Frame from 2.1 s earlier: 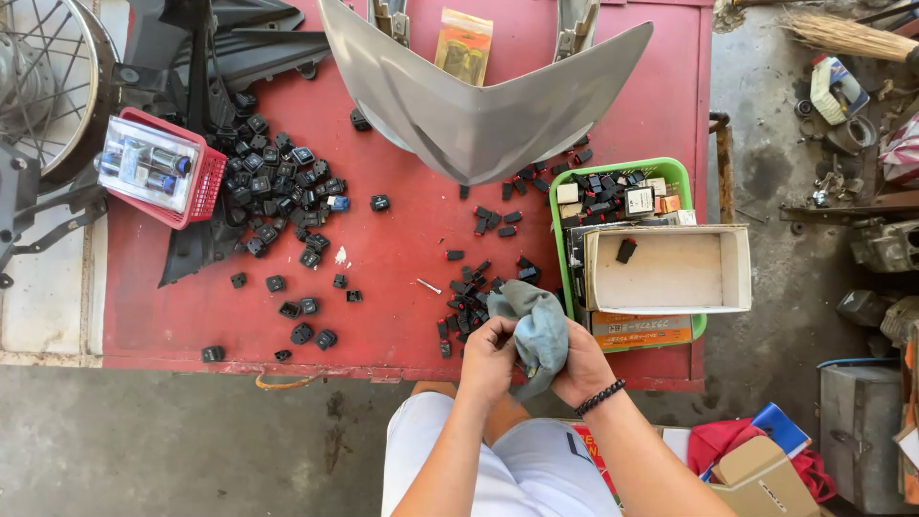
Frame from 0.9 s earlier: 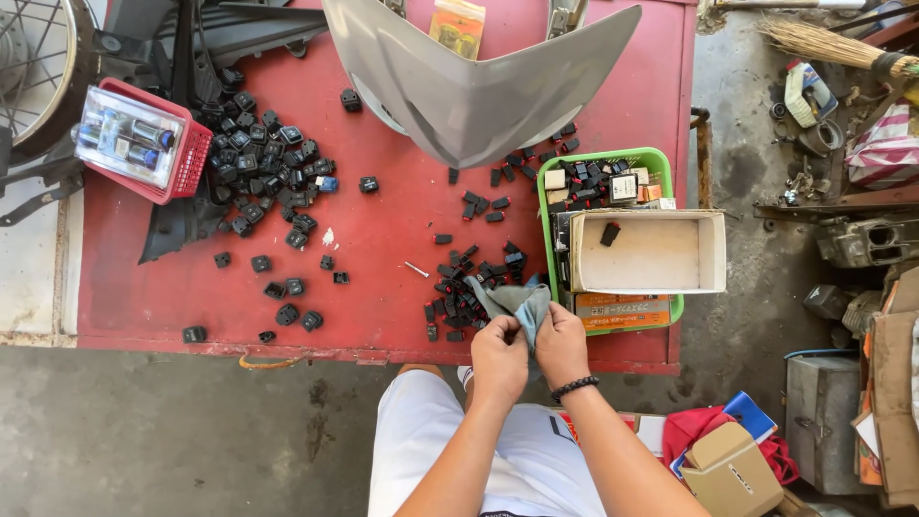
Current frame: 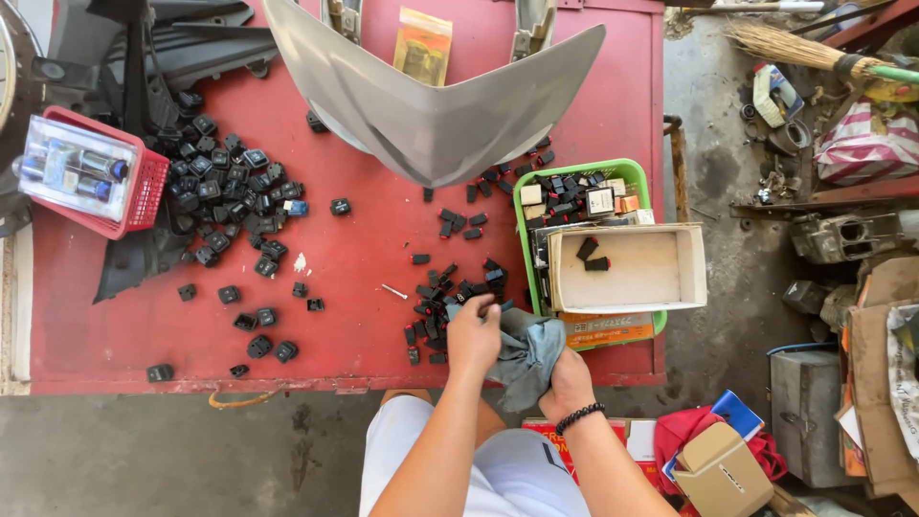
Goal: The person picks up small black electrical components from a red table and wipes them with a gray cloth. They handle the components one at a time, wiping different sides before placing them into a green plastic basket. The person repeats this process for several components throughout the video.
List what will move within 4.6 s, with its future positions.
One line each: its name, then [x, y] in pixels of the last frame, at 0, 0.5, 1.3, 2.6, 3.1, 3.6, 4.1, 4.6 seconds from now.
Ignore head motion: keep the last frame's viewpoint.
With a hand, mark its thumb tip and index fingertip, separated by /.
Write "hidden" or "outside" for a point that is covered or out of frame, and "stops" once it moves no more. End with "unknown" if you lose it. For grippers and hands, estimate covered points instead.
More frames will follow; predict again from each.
gray-blue cloth: [526, 355] [492, 335] [501, 335] [491, 306] [484, 292] [512, 295] [508, 317] [478, 312]
small black switch with red tip: hidden hidden hidden [472, 308] [495, 301] [520, 295] [605, 231] [605, 231]
left hand: [493, 307]/[491, 298] [427, 321]/[420, 307] [429, 310]/[425, 307] [474, 301]/[476, 288] [485, 298]/[489, 303] [517, 302]/[511, 292] [485, 251]/[487, 244] [425, 303]/[424, 299]
right hand: [549, 332]/[532, 334] [523, 315]/[510, 321] [530, 319]/[519, 325] [494, 282]/[487, 292] [513, 288]/[500, 301] [531, 292]/[516, 296] [521, 293]/[515, 296] [503, 287]/[492, 294]

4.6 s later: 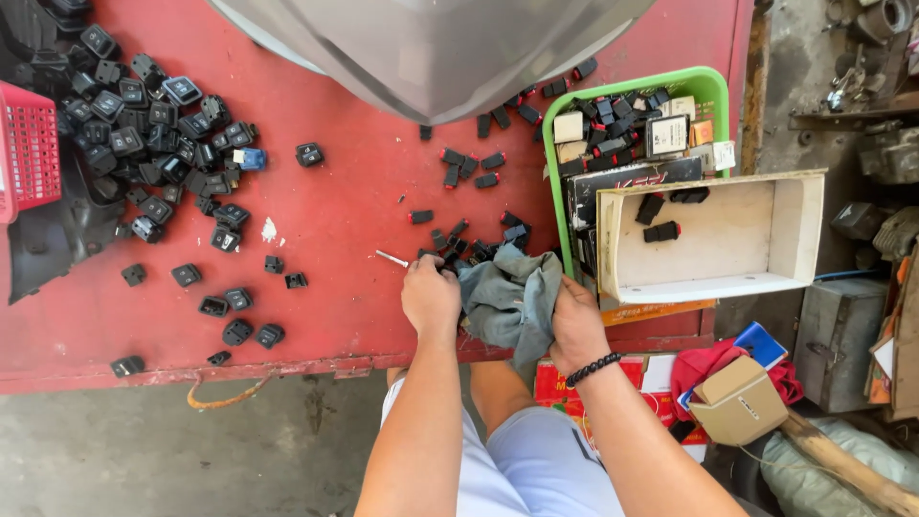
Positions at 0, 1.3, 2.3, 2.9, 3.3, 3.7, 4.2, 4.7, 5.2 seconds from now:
gray-blue cloth: [514, 299] [561, 289] [531, 265] [517, 261] [513, 269] [522, 282] [515, 264] [539, 291] [527, 270]
small black switch with red tip: hidden [532, 271] [654, 263] stops
small black switch with red tip: hidden hidden hidden hidden [458, 260] [475, 263] [503, 267] [539, 273] [635, 222]
left hand: [445, 274]/[443, 268] [526, 283]/[522, 275] [605, 261]/[614, 245] [469, 260]/[447, 243] [465, 257]/[460, 257] [510, 288]/[519, 295] [517, 296]/[529, 300] [519, 282]/[533, 291] [531, 269]/[534, 255]
right hand: [547, 267]/[533, 276] [584, 264]/[562, 269] [603, 278]/[591, 265] [502, 284]/[491, 282] [509, 280]/[501, 276] [537, 274]/[526, 266] [532, 271]/[519, 284] [563, 270]/[549, 290] [557, 266]/[538, 274]

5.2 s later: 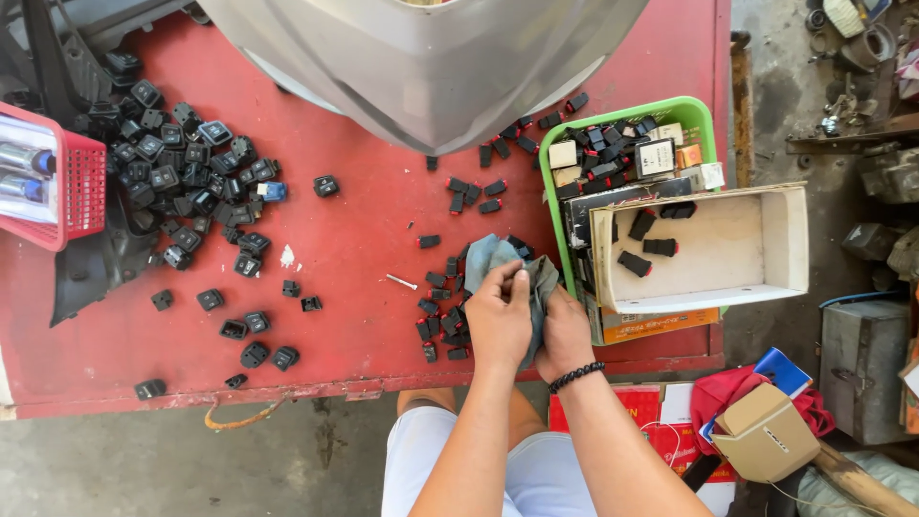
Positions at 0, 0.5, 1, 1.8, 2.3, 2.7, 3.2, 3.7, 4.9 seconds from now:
gray-blue cloth: [517, 280] [503, 286] [501, 285] [496, 272] [499, 284] [510, 285] [504, 287] [503, 280] [505, 289]
small black switch with red tip: hidden hidden hidden [490, 299] [493, 307] [511, 297] [633, 290] [695, 282] [695, 282]
left hand: [519, 277]/[522, 264] [465, 278]/[451, 263] [459, 284]/[450, 280] [503, 289]/[501, 279] [509, 304]/[508, 295] [495, 299]/[497, 289] [604, 285]/[623, 260] [481, 287]/[478, 273] [460, 266]/[443, 267]
right hand: [545, 275]/[527, 284] [499, 283]/[497, 271] [501, 285]/[496, 274] [521, 276]/[519, 273] [517, 294]/[512, 286] [542, 282]/[536, 290] [557, 281]/[545, 282] [500, 298]/[492, 296] [523, 294]/[520, 283]

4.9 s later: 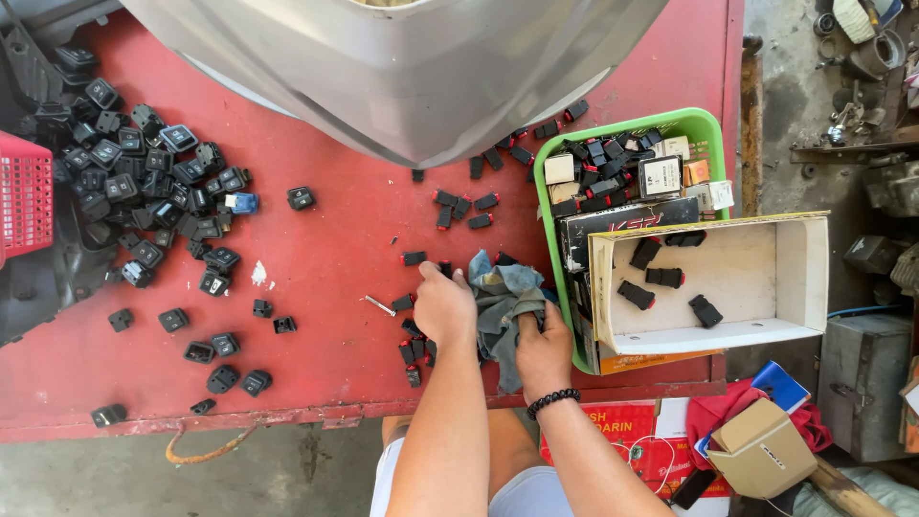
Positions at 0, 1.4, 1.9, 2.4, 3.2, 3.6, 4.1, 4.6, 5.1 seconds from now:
gray-blue cloth: [505, 304] [501, 295] [520, 278] [523, 277] [509, 281] [510, 285] [556, 326] [527, 388] [546, 492]
handful of black switches with red tips: [427, 357] [427, 357] [469, 343] [472, 334] [457, 330] [461, 345] [493, 444] outside outside
left hand: [458, 275]/[439, 275] [461, 303]/[467, 312] [465, 314]/[471, 323] [493, 337]/[466, 299] [469, 323]/[463, 306] [452, 302]/[453, 297] [463, 331]/[469, 320] [486, 360]/[486, 338] [461, 412]/[453, 395]
right hand: [525, 311]/[521, 298] [502, 343]/[492, 310] [520, 316]/[538, 275] [522, 327]/[539, 287] [508, 332]/[521, 294] [509, 318]/[528, 282] [580, 329]/[584, 296] [524, 385]/[513, 362] [554, 476]/[548, 454]

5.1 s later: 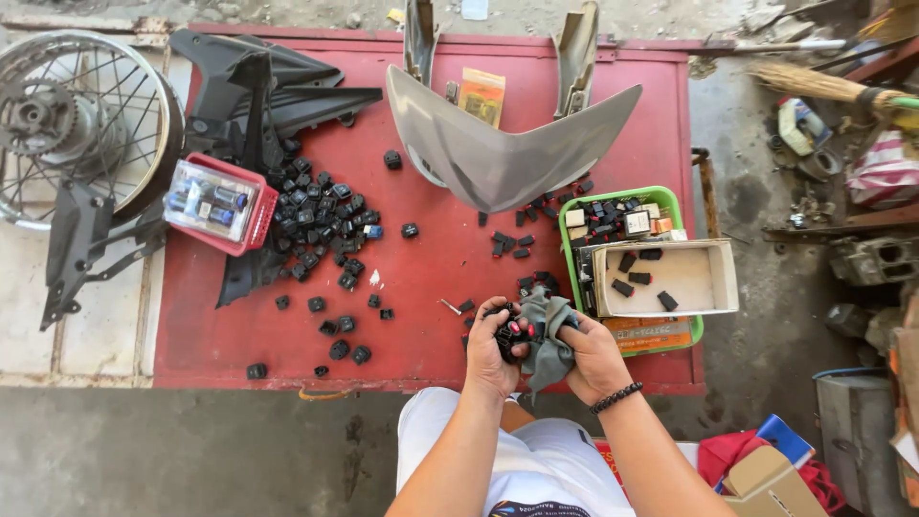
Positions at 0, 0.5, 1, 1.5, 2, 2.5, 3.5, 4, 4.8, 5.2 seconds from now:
gray-blue cloth: [547, 335] [559, 297] [568, 357] [568, 343] [590, 368] [565, 352] [600, 361] [565, 366] [582, 398] [588, 390]
handful of black switches with red tips: [513, 335] [537, 331] [540, 365] [544, 379] [557, 371] [534, 355] [563, 385] [539, 402] [554, 372] [566, 374]
left hand: [503, 307]/[499, 299] [555, 306]/[555, 306] [556, 307]/[554, 338] [566, 326]/[557, 357] [569, 336]/[567, 352] [557, 350]/[551, 364] [570, 343]/[585, 358] [550, 354]/[555, 380] [570, 351]/[569, 353] [585, 374]/[582, 370]
right hand: [550, 325]/[547, 314] [570, 325]/[576, 310] [565, 353]/[556, 324] [569, 370]/[571, 358] [592, 351]/[584, 348] [575, 351]/[568, 343] [611, 352]/[603, 346] [583, 390]/[570, 378] [577, 364]/[571, 358] [588, 351]/[576, 350]

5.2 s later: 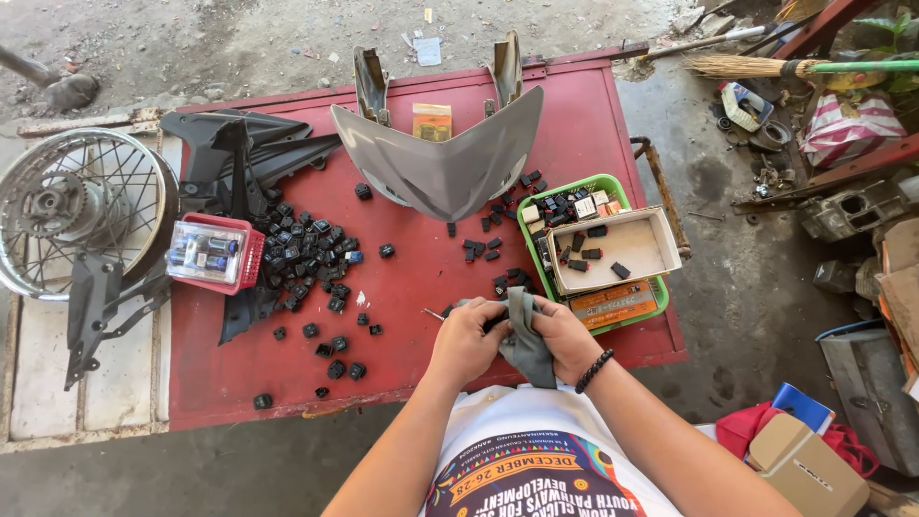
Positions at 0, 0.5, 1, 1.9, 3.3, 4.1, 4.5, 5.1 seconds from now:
gray-blue cloth: [526, 339] [513, 329] [533, 337] [548, 315] [573, 308] [557, 313] [552, 332] [556, 330]
handful of black switches with red tips: [495, 323] [493, 329] [490, 327] [491, 320] [550, 299] [525, 292] [531, 313] [541, 315]
left hand: [514, 322]/[511, 319] [510, 328]/[500, 326] [513, 320]/[506, 336] [514, 309]/[511, 332] [557, 275]/[567, 275] [541, 289]/[537, 293] [540, 318]/[529, 316] [554, 318]/[550, 313]
right hand: [519, 305]/[511, 308] [524, 311]/[513, 313] [527, 321]/[522, 319] [573, 295]/[569, 288] [584, 276]/[575, 272] [552, 299]/[553, 297] [550, 313]/[545, 313] [563, 304]/[559, 317]

